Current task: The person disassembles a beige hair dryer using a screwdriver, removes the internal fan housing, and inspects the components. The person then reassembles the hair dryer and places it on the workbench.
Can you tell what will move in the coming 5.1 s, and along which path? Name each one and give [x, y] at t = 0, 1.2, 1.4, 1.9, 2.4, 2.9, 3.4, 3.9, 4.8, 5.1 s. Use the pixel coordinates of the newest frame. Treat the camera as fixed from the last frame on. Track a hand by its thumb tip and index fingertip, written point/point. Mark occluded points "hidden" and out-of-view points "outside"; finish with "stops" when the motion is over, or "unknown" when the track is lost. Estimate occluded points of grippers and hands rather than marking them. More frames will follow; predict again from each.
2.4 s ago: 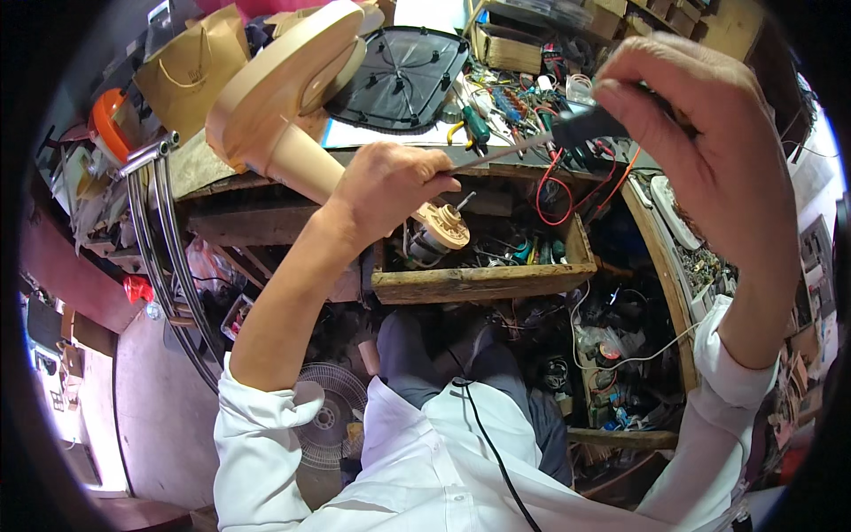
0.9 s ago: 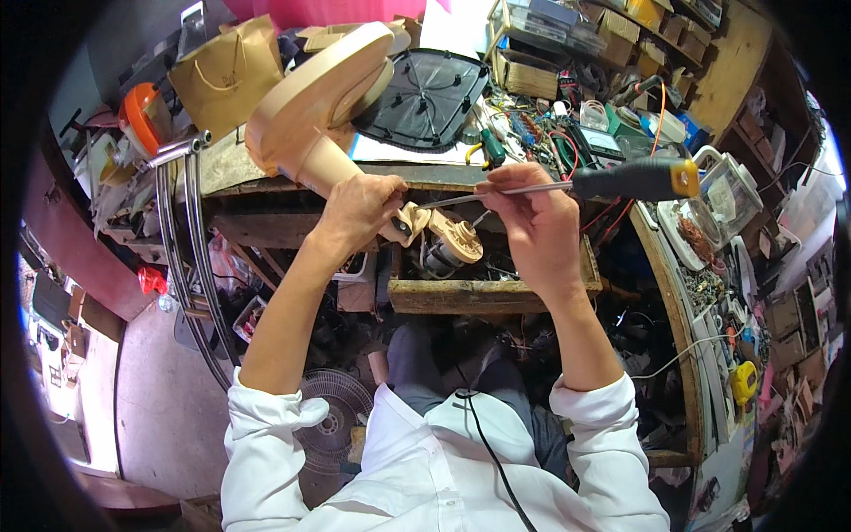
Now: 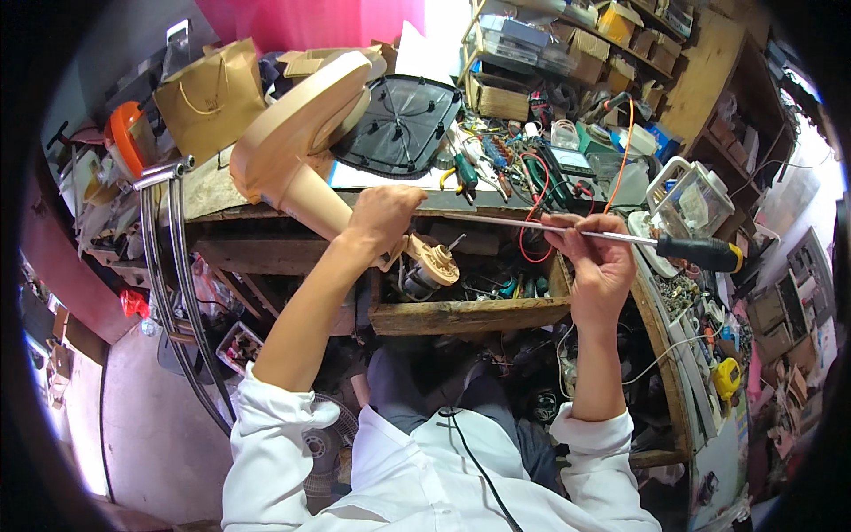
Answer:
beige desk fan body with motor: [306, 193] [304, 196] [300, 204] [288, 208] [285, 210] [283, 211] [283, 211] [290, 212] [271, 217] [263, 221]
long screwdriver with black and yellow handle: [622, 238] [584, 207] [595, 221] [589, 270] [586, 279] [585, 276] [587, 275] [583, 291] [578, 297] [566, 307]
left hand: [411, 203]/[414, 203] [388, 269]/[381, 240] [378, 272]/[383, 240] [370, 269]/[374, 236] [367, 273]/[375, 232] [368, 273]/[374, 233] [367, 273]/[373, 232] [386, 276]/[394, 235] [456, 300]/[468, 280] [450, 304]/[456, 288]
right hand: [569, 229]/[579, 224] [532, 216]/[536, 218] [542, 228]/[547, 229] [510, 275]/[524, 267] [508, 280]/[521, 273] [508, 278]/[518, 274] [510, 278]/[521, 272] [501, 288]/[511, 283] [674, 303]/[698, 278] [650, 342]/[665, 308]

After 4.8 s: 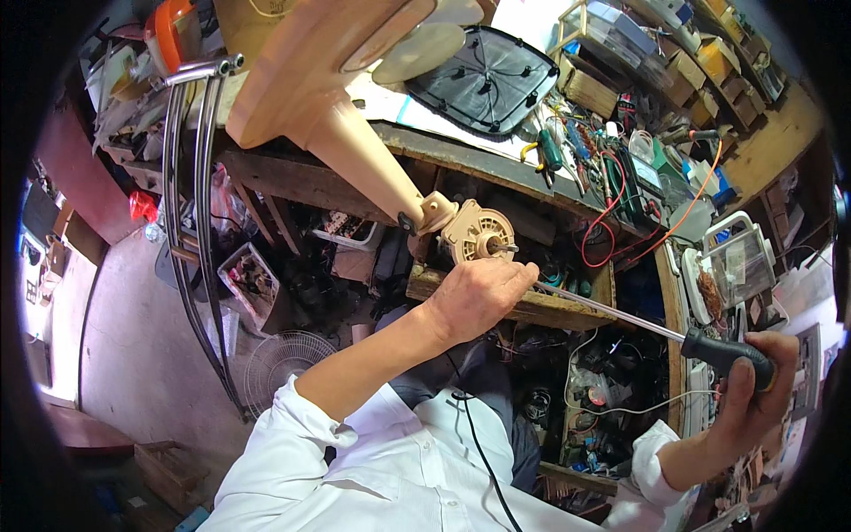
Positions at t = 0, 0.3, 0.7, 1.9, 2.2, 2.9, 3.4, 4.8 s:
long screwdriver with black and yellow handle: [652, 327] [644, 336] [641, 338] [648, 322] [647, 320] [654, 305] [648, 315] [643, 292]
left hand: [514, 287]/[534, 270] [505, 289]/[518, 273] [505, 291]/[518, 273] [513, 282]/[520, 261] [492, 279]/[499, 249] [461, 269]/[469, 236] [463, 268]/[467, 238] [456, 219]/[465, 223]
right hand: [741, 367]/[754, 348] [721, 401]/[739, 372] [715, 430]/[728, 375] [573, 299]/[598, 270] [570, 295]/[586, 277] [570, 288]/[590, 271] [570, 294]/[582, 284] [573, 264]/[583, 257]

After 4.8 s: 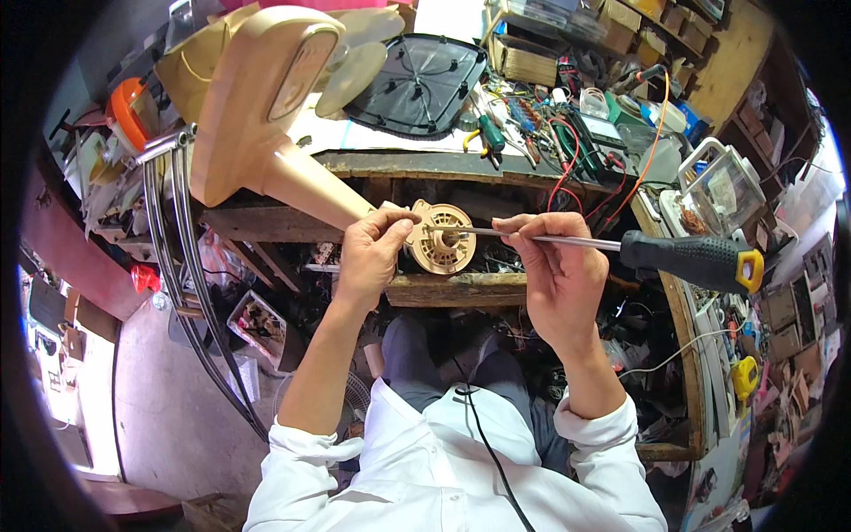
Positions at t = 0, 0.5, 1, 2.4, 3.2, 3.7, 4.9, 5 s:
beige desk fan body with motor: [293, 177] [287, 176] [285, 171] [273, 176] [276, 177] [268, 179] [279, 173] [280, 173]
long screwdriver with black and yellow handle: [601, 245] [599, 256] [590, 216] [583, 199] [582, 196] [560, 196] [570, 232] [576, 219]
left hand: [409, 222]/[419, 224] [415, 228]/[422, 223] [452, 233]/[453, 224] [428, 237]/[422, 225] [434, 234]/[427, 224] [426, 231]/[421, 227] [443, 235]/[433, 221] [435, 236]/[429, 210]
right hand: [520, 236]/[526, 226] [514, 241]/[519, 236] [582, 224]/[622, 126] [676, 199]/[684, 169] [689, 226]/[691, 182] [674, 211]/[643, 152] [495, 226]/[503, 206] [502, 224]/[510, 187]

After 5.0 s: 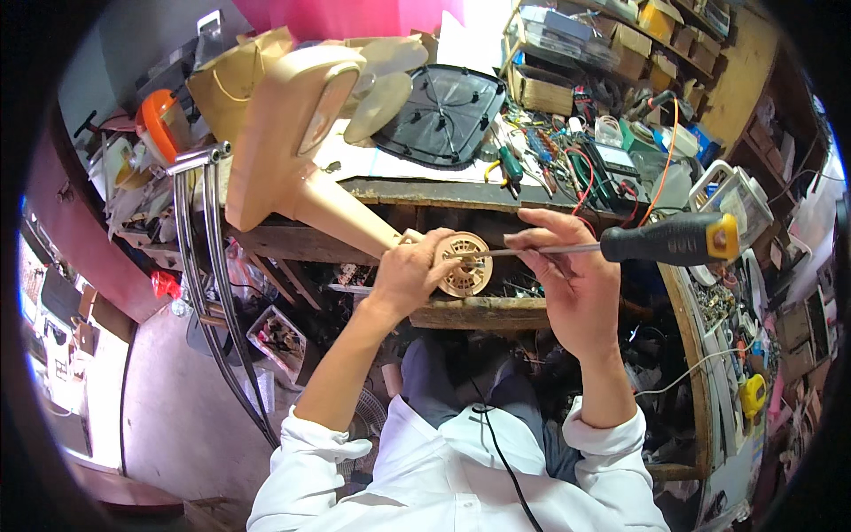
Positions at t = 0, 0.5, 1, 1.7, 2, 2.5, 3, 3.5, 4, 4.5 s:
long screwdriver with black and yellow handle: [585, 247] [578, 253] [578, 262] [606, 260] [642, 255] [612, 248] [599, 235] [603, 258] [601, 242] [613, 254]
left hand: [457, 261]/[452, 237] [444, 265]/[441, 243] [443, 262]/[444, 240] [447, 260]/[447, 246] [436, 247]/[435, 242] [415, 232]/[423, 243] [495, 249]/[500, 239] [507, 259]/[498, 250] [508, 257]/[496, 245] [474, 242]/[475, 230]
right hand: [519, 252]/[526, 218] [518, 254]/[524, 240] [515, 258]/[526, 248] [542, 261]/[552, 259] [574, 253]/[590, 250] [560, 251]/[572, 246] [546, 245]/[551, 235] [787, 259]/[736, 259] [668, 258]/[677, 237] [685, 255]/[678, 217]

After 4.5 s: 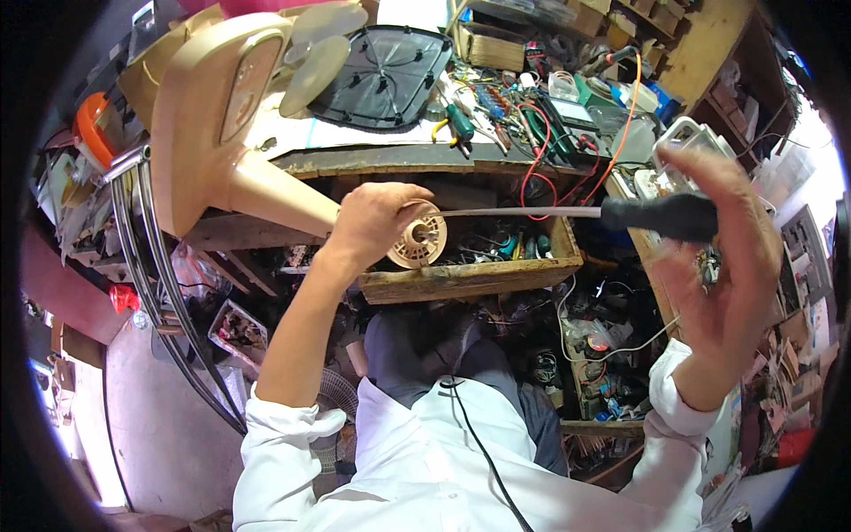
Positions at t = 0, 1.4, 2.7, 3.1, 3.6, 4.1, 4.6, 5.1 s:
beige desk fan body with motor: [258, 185] [258, 184] [256, 186] [259, 187] [260, 187] [257, 189] [256, 195] [251, 215]
long screwdriver with black and yellow handle: [582, 211] [587, 223] [599, 253] [595, 263] [591, 274] [596, 255] [572, 287] [547, 325]
left hand: [424, 208]/[424, 195] [413, 213]/[412, 202] [382, 186]/[388, 195] [391, 205]/[399, 210] [393, 214]/[403, 215] [392, 216]/[403, 216] [394, 221]/[403, 222] [401, 228]/[397, 219]
right hand: [676, 214]/[665, 171] [667, 246]/[674, 207] [666, 266]/[681, 256] [659, 286]/[675, 279] [652, 307]/[669, 297] [668, 266]/[683, 256] [632, 312]/[656, 277] [606, 381]/[599, 362]

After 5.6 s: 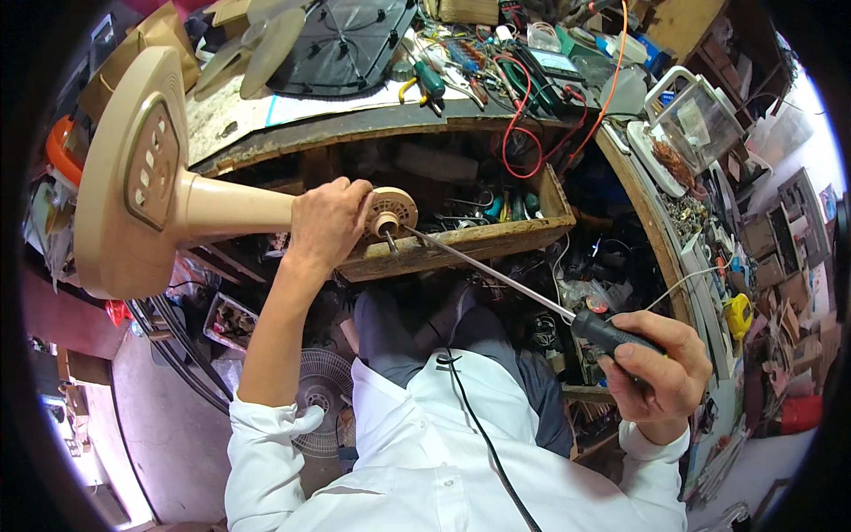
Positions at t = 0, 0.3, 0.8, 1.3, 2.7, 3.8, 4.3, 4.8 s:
long screwdriver with black and yellow handle: [552, 305] [560, 298] [550, 326] [529, 358] [534, 355] [537, 328] stops
left hand: [374, 195]/[362, 193] [382, 190]/[353, 194] [387, 178]/[353, 188] stops
right hand: [603, 359]/[618, 353] [611, 345]/[637, 331] [591, 381]/[617, 373] [555, 414]/[578, 410] [555, 415]/[596, 393] [578, 407]/[592, 387] [584, 407]/[611, 381] [587, 408]/[602, 391]

